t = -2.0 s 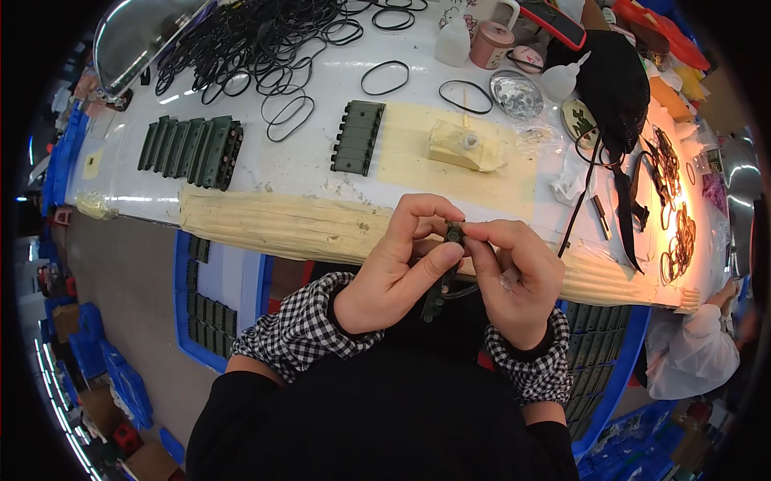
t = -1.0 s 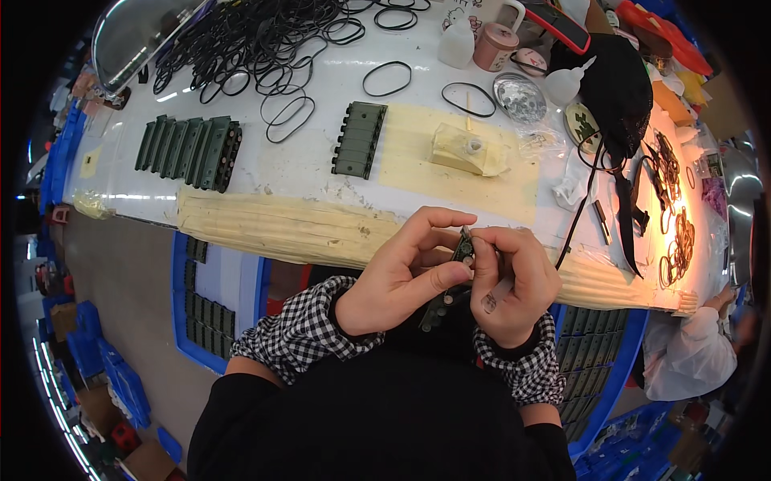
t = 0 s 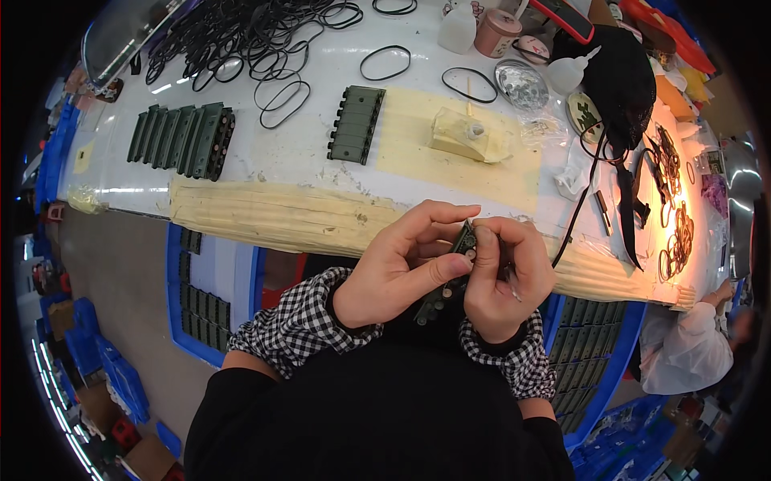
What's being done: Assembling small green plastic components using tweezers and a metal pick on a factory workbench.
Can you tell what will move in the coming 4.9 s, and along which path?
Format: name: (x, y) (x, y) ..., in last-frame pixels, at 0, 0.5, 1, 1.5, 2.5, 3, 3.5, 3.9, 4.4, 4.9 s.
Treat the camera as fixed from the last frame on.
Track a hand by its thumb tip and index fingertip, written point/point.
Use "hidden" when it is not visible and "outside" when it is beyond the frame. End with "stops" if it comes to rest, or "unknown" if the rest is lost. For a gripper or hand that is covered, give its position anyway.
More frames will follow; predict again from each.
green toy tank hull: (447, 272) (442, 276) (448, 258) (450, 258) (447, 260) (444, 278) (441, 256) (438, 266) (445, 284) (441, 289)
black rubber track loop: (458, 285) (461, 288) (461, 286) (460, 288) (461, 284) (469, 286) (474, 237) (466, 254) (467, 294) (467, 294)
metal tweezers: (512, 284) (526, 279) (513, 289) (517, 284) (506, 293) (528, 280) (463, 311) (533, 290) (513, 284) (513, 283)
left hand: (464, 265)/(474, 210) (457, 267)/(473, 223) (466, 270)/(479, 213) (468, 267)/(479, 209) (465, 266)/(478, 222) (464, 253)/(486, 221) (444, 222)/(454, 188) (449, 234)/(465, 201) (467, 268)/(483, 230) (465, 263)/(482, 229)
right hand: (477, 227)/(483, 225) (479, 235)/(486, 216) (480, 235)/(487, 224) (485, 228)/(491, 227) (480, 242)/(482, 233) (487, 243)/(490, 231) (434, 289)/(460, 276) (480, 257)/(491, 238) (486, 250)/(491, 244) (487, 255)/(492, 246)

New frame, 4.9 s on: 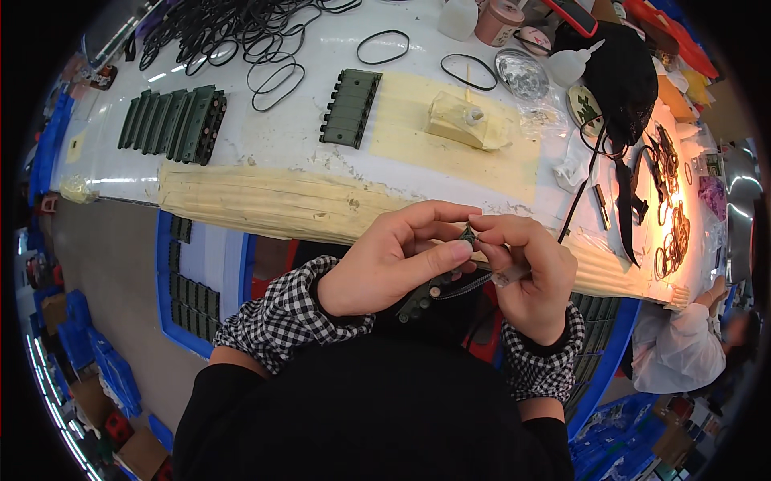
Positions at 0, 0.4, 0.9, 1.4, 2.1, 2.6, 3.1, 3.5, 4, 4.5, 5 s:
green toy tank hull: (436, 279) (438, 275) (439, 275) (443, 268) (442, 273) (438, 277) (446, 279) (449, 279) (448, 270) (445, 262) (423, 218)
black rubber track loop: (463, 285) (461, 288) (459, 289) (462, 285) (462, 288) (458, 289) (466, 292) (469, 293) (465, 286) (459, 259) (444, 222)
metal tweezers: (511, 274) (511, 288) (501, 295) (523, 268) (517, 263) (496, 281) (517, 287) (525, 287) (487, 311) (468, 287) (451, 303)
left hand: (462, 252)/(479, 217) (459, 250)/(475, 209) (457, 246)/(473, 206) (457, 244)/(465, 199) (468, 268)/(474, 225) (463, 270)/(474, 231) (470, 270)/(481, 226) (469, 263)/(479, 222) (462, 249)/(468, 215) (453, 230)/(459, 212) (423, 172)/(428, 164)
right hand: (485, 244)/(490, 235) (476, 247)/(485, 237) (474, 243)/(480, 234) (479, 240)/(476, 225) (484, 242)/(485, 233) (478, 243)/(481, 239) (483, 245)/(491, 240) (484, 249)/(492, 242) (478, 250)/(482, 234) (473, 251)/(470, 220) (461, 268)/(449, 245)

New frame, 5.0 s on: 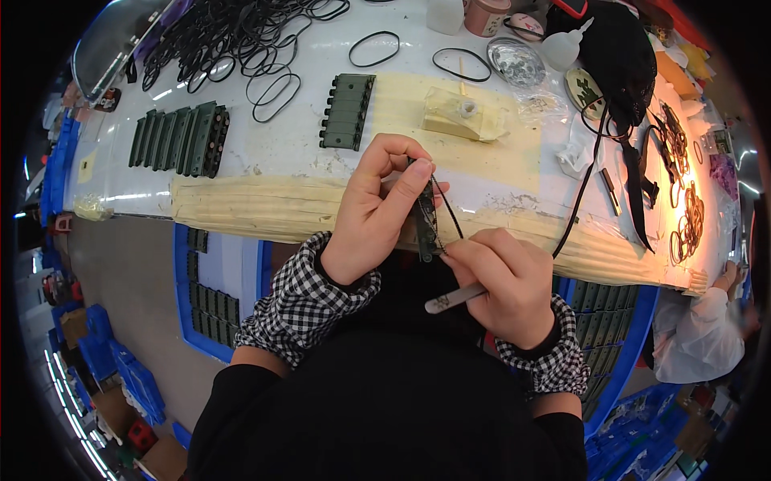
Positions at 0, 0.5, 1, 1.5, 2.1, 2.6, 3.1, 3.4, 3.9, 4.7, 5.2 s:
green toy tank hull: (424, 214) (424, 208) (427, 207) (426, 204) (423, 197) (427, 203) (443, 255) (433, 280) (429, 287) (432, 236) (446, 234)
black rubber track loop: (446, 216) (433, 212) (430, 213) (428, 209) (428, 203) (430, 208) (444, 260) (434, 283) (429, 290) (434, 240) (445, 241)
metal tweezers: (458, 297) (479, 283) (437, 300) (488, 285) (489, 243) (495, 247) (547, 219) (531, 218) (518, 241) (518, 235) (562, 262)
left hand: (420, 168)/(425, 160) (423, 162)/(426, 152) (429, 159)/(432, 150) (427, 159)/(430, 147) (421, 155)/(399, 114) (421, 161)/(399, 122) (464, 237)/(468, 192) (456, 262)/(466, 232) (458, 270)/(452, 253) (439, 242)/(440, 220) (438, 241)/(437, 222)
right hand: (467, 261)/(451, 239) (443, 254)/(447, 242) (439, 267)/(436, 257) (453, 255)/(458, 245) (454, 249)/(444, 263) (441, 259)/(447, 248) (485, 217)/(480, 205) (482, 248)/(469, 241) (475, 266)/(472, 255) (466, 234)/(465, 222) (534, 230)/(503, 215)

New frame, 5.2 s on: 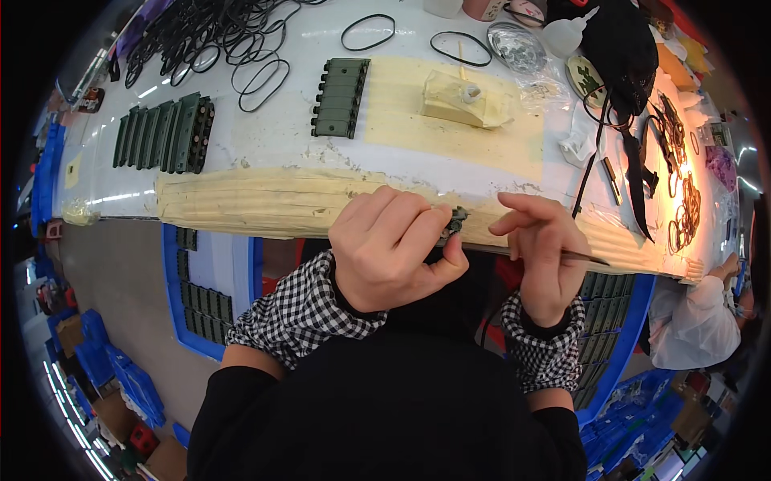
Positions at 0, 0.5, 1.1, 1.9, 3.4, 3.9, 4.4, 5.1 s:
green toy tank hull: (448, 226) (449, 219) (450, 220) (449, 220) (429, 133) (432, 134) (433, 134) (417, 165)
black rubber track loop: (448, 233) (449, 226) (449, 226) (449, 226) hidden hidden hidden (433, 193)
metal tweezers: (571, 255) (530, 255) (541, 254) (504, 231) (530, 122) (533, 122) (538, 124) (569, 146)
thin glue applicator pick: (472, 91) (472, 91) (472, 91) (472, 91) (462, 114) (466, 112) (469, 112) (477, 120)
left hand: (440, 234)/(439, 213) (442, 227)/(438, 206) (441, 227)/(440, 207) (439, 228)/(437, 208) (411, 150)/(410, 119) (415, 151)/(414, 119) (415, 151)/(414, 119) (389, 137)/(400, 137)
right hand: (544, 222)/(509, 205) (495, 251)/(497, 229) (488, 250)/(484, 228) (469, 222)/(470, 210) (494, 93)/(484, 97) (495, 91)/(486, 96) (503, 90)/(495, 93) (522, 118)/(519, 110)

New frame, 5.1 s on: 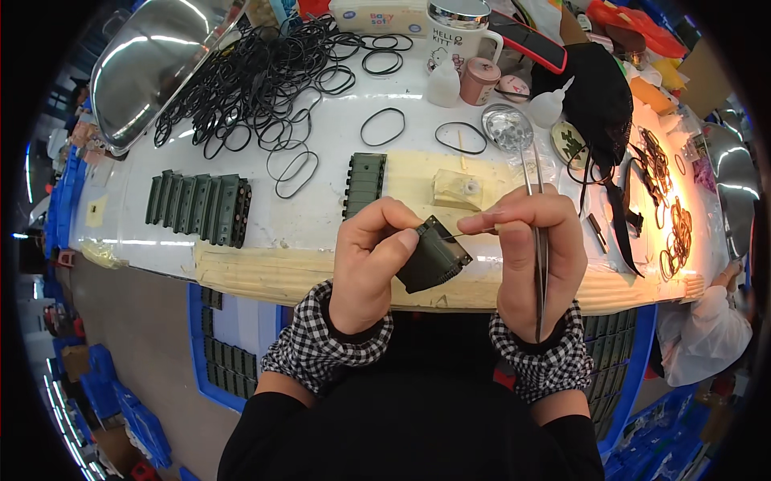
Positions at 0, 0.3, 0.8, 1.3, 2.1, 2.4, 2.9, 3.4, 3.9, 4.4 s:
green toy tank hull: (431, 256) (439, 265) (444, 269) (434, 257) (451, 267) (464, 273) (460, 276) (458, 279) (471, 280) (468, 281)
black rubber track loop: (443, 277) (449, 286) (453, 291) (443, 273) hidden hidden hidden hidden (457, 269) (459, 261)
metal tweezers: (537, 238) (533, 249) (534, 256) (511, 212) (504, 272) (514, 274) (510, 277) (503, 292) (528, 277) (531, 275)
thin glue applicator pick: (472, 228) (473, 233) (476, 239) (491, 179) (481, 179) stops
left hand: (409, 236)/(417, 235) (420, 238)/(431, 246) (426, 243)/(435, 251) (413, 254)/(413, 242) (428, 265)/(436, 255) (447, 272)/(446, 261) (443, 275)/(441, 265) (439, 280)/(440, 271) (451, 286)/(455, 268) (454, 285)/(459, 255)
right hand: (503, 224)/(502, 215) (489, 228)/(493, 223) (499, 234)/(500, 232) (491, 178)/(501, 176) (459, 271)/(482, 265) (471, 275)/(492, 271) (467, 282)/(488, 274) (465, 289)/(487, 292) (484, 280)/(507, 277) (488, 271)/(508, 267)

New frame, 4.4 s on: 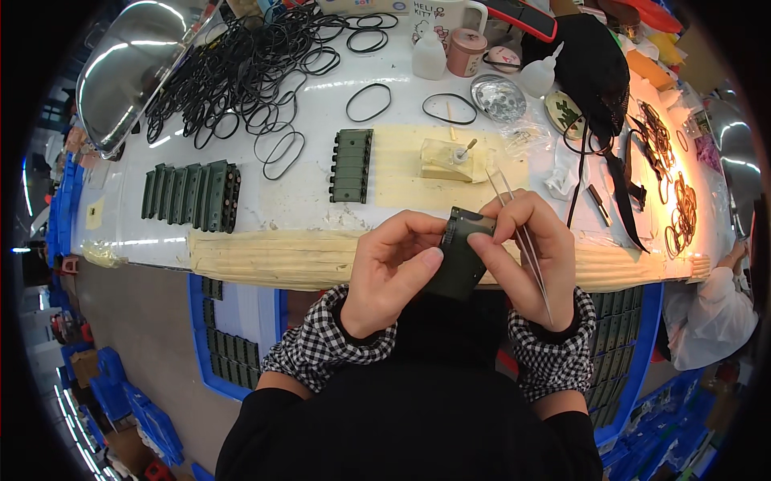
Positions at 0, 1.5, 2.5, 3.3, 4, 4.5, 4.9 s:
green toy tank hull: (459, 254) (420, 248) (351, 230) (230, 225) (219, 197) stops
black rubber track loop: (448, 233) (431, 272) hidden (244, 218) (232, 200) hidden hidden
metal tweezers: (524, 244) (539, 277) (480, 275) (478, 254) (372, 243) (358, 245) (480, 330)
green toy tank hull: (351, 166) (351, 166) (351, 166) (351, 166) (351, 166) (352, 151) (337, 218)
left hand: (442, 257)/(447, 226) (387, 263)/(384, 247) (322, 240)/(334, 228) (243, 246)/(225, 242) (185, 207)/(183, 199) (293, 167)/(308, 150) (313, 194)/(335, 173)
right hand: (477, 240)/(499, 235) (496, 264)/(521, 257) (433, 269)/(449, 228) (450, 241)/(448, 231) (347, 224)/(360, 208) (353, 201)/(351, 187) (430, 325)/(452, 271)

